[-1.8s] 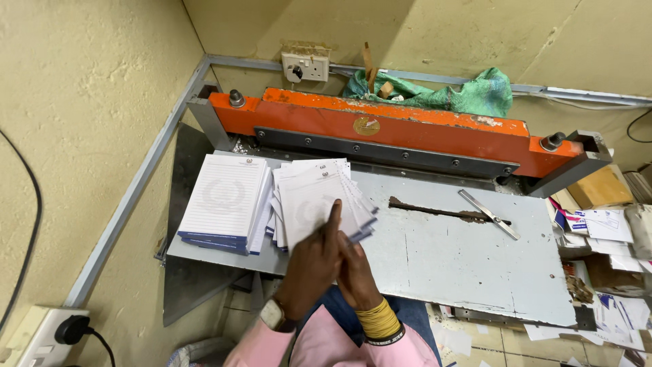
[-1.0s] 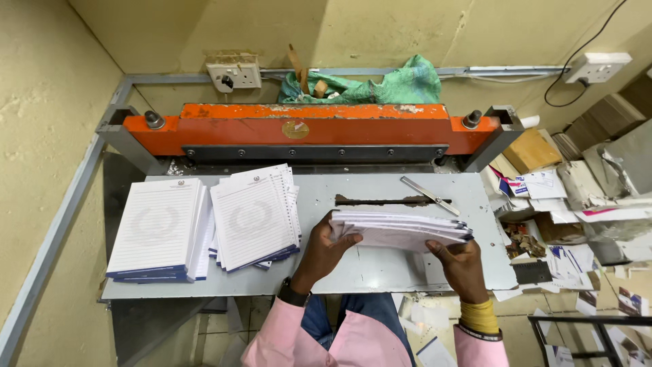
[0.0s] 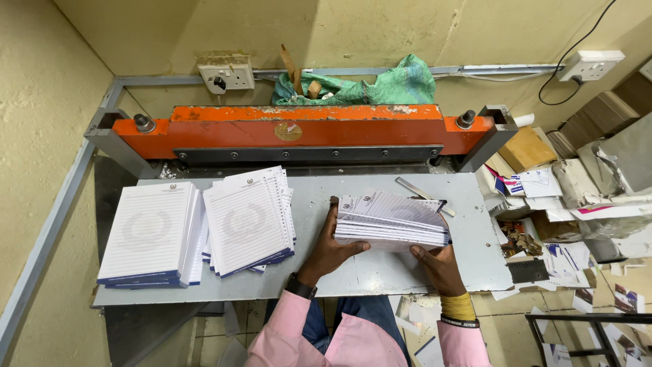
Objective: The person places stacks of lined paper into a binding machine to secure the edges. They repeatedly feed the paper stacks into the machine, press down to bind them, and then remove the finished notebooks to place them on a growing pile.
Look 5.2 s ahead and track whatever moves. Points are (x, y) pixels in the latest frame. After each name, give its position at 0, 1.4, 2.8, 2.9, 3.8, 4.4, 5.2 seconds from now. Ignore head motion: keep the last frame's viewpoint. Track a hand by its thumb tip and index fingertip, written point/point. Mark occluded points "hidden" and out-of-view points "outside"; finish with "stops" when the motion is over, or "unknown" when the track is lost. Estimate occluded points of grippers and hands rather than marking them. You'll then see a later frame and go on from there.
stack of punched lined paper: (391, 224) (386, 230) (384, 239) stops
left hand: (366, 248)/(350, 203) (363, 241)/(346, 204) (365, 246)/(349, 221) (364, 244)/(348, 218) (365, 248)/(350, 220) (366, 252)/(350, 224) (365, 252)/(350, 225)
right hand: (413, 243)/(429, 211) (415, 251)/(441, 209) (364, 260)/(363, 228) (362, 262)/(362, 233) (361, 265)/(364, 238) (357, 260)/(375, 221) (361, 257)/(371, 225)

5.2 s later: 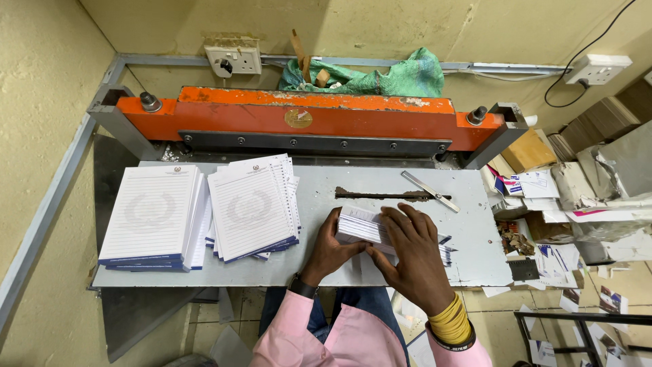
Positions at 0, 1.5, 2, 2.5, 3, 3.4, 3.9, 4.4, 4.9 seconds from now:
stack of punched lined paper: (390, 233) (388, 220) (387, 226) (389, 220) (385, 229) stops
left hand: (370, 243)/(356, 216) (372, 241)/(345, 191) (363, 235)/(347, 200) (363, 233)/(353, 191) (359, 231)/(342, 195) (353, 206)/(350, 212) (350, 211)/(351, 208) (351, 210)/(349, 206) (349, 215)/(348, 202)
right hand: (368, 247)/(379, 216) (412, 241)/(429, 218) (421, 251)/(424, 235) (429, 245)/(425, 253) (417, 253)/(421, 233) (419, 255)/(421, 247) (421, 256)/(427, 233) (422, 257)/(429, 232) (420, 257)/(431, 230)

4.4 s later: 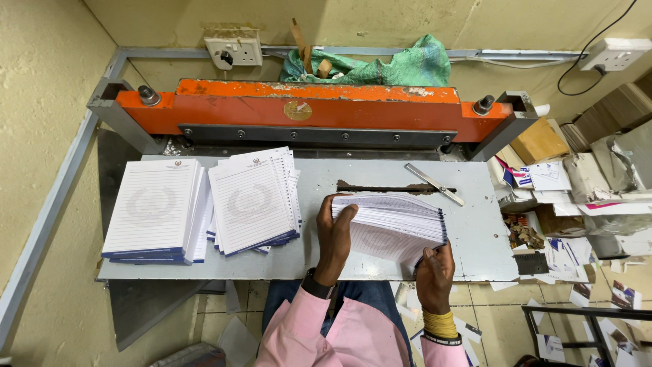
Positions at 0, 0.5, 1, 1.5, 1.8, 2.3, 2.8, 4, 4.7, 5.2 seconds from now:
left hand: (353, 205)/(351, 202) (351, 210)/(350, 197) (350, 213)/(345, 194) (352, 212)/(334, 207) (351, 213)/(339, 205) (350, 216)/(344, 192) (350, 216)/(344, 192) (372, 239)/(357, 219) (368, 252)/(338, 199) (358, 229)/(349, 209)
right hand: (426, 252)/(434, 227) (425, 252)/(436, 225) (419, 251)/(439, 222) (419, 252)/(437, 224) (421, 251)/(438, 225) (422, 253)/(437, 227) (424, 254)/(437, 229) (404, 248)/(400, 261) (420, 248)/(429, 217) (428, 237)/(436, 225)

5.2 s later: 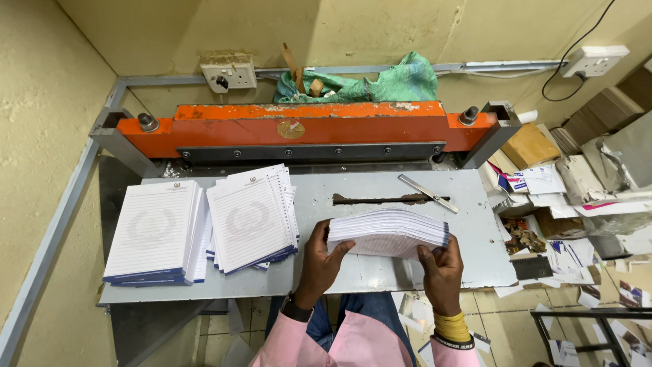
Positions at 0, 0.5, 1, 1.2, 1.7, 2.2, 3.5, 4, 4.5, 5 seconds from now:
stack of punched lined paper: (388, 232) (386, 245) (385, 242) (388, 241) (387, 234) (351, 195) (349, 215) stops
stack of punched lined paper: (252, 219) (252, 219) (252, 219) (252, 219) (252, 219) (252, 219) (256, 211) (360, 285) (476, 236) (474, 236)
left hand: (353, 241)/(343, 222) (366, 263)/(339, 206) (365, 249)/(346, 213) (367, 253)/(353, 219) (344, 249)/(312, 218) (278, 261)/(264, 225) (284, 234)/(264, 204) (321, 271)/(317, 257) (450, 243)/(436, 214) (451, 252)/(428, 200)
right hand: (421, 246)/(429, 234) (417, 261)/(429, 216) (418, 253)/(430, 218) (411, 255)/(419, 219) (417, 238)/(417, 231) (369, 236)/(360, 211) (268, 249)/(279, 248) (398, 282)/(396, 260) (494, 256)/(502, 242) (495, 256)/(514, 234)

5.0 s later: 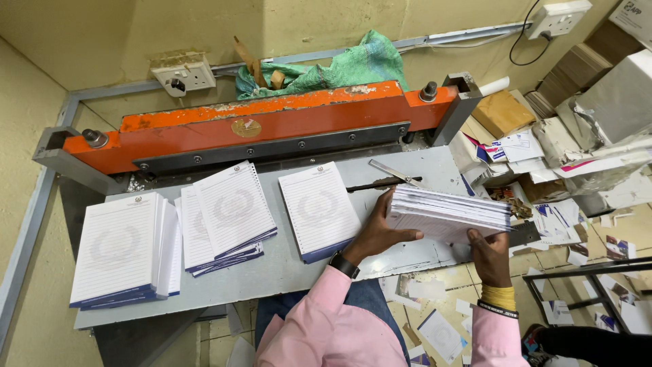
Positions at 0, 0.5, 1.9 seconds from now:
left hand: (424, 237)/(398, 186) (416, 192)/(396, 175) (415, 216)/(402, 174)

